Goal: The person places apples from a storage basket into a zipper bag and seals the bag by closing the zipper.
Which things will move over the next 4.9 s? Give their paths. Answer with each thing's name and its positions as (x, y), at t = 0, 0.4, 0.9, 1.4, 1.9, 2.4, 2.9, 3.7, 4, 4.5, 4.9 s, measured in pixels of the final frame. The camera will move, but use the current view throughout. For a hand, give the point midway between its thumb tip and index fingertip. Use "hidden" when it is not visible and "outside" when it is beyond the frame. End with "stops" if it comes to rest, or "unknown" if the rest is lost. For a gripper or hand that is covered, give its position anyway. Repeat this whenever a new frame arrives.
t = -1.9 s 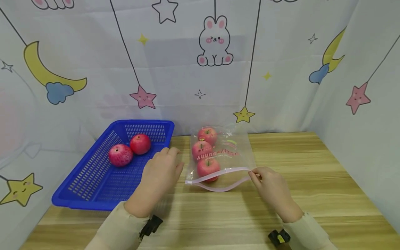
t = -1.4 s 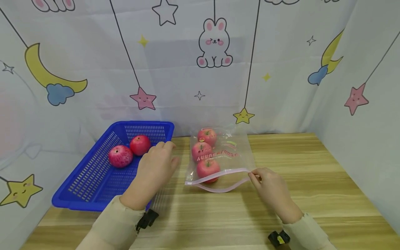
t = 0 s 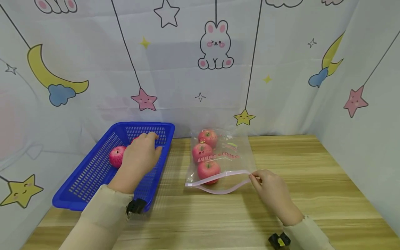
left hand: (156, 143) (153, 142) (147, 141) (141, 140) (136, 140) (131, 140) (127, 144) (123, 150) stops

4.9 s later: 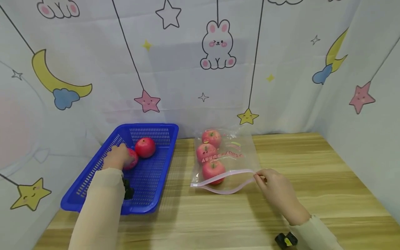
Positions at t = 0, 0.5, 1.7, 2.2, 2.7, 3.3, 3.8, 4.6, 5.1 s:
streaked pink-red apple: (129, 159) (130, 160) (140, 169) (143, 171) (148, 170) (152, 163) (152, 160) (153, 152) (155, 149)
left hand: (127, 153) (129, 154) (138, 162) (143, 165) (146, 165) (148, 156) (148, 153) (148, 149) (149, 146)

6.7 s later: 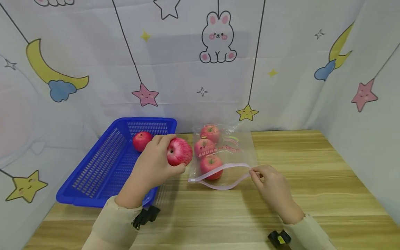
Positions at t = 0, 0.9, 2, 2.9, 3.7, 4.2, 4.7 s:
streaked pink-red apple: (179, 152) (200, 167) (221, 182) (230, 183) (234, 177) (235, 177) (236, 174)
left hand: (177, 151) (198, 163) (219, 179) (228, 181) (230, 177) (232, 179) (231, 174)

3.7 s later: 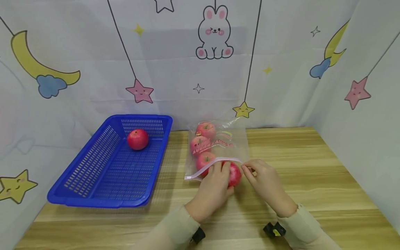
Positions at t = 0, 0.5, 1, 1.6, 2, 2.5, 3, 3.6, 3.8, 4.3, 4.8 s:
streaked pink-red apple: (230, 174) (232, 174) (232, 172) (231, 166) (229, 164) (228, 160) (225, 155) (223, 146) stops
left hand: (227, 175) (228, 176) (227, 172) (227, 167) (228, 171) (228, 169) (234, 163) (235, 163) (234, 162) (233, 162) (232, 173)

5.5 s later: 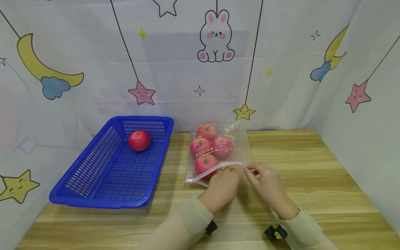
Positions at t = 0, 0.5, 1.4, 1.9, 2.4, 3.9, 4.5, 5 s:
left hand: (229, 178) (228, 186) (224, 188) (218, 185) (210, 182) (188, 157) (176, 147) (165, 140)

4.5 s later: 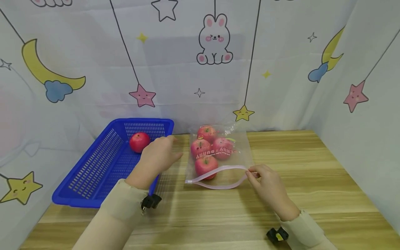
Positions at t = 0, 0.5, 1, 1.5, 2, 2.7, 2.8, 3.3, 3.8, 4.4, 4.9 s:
left hand: (176, 147) (165, 141) (152, 132) (144, 130) (143, 133) (141, 135) (141, 136) (143, 142) stops

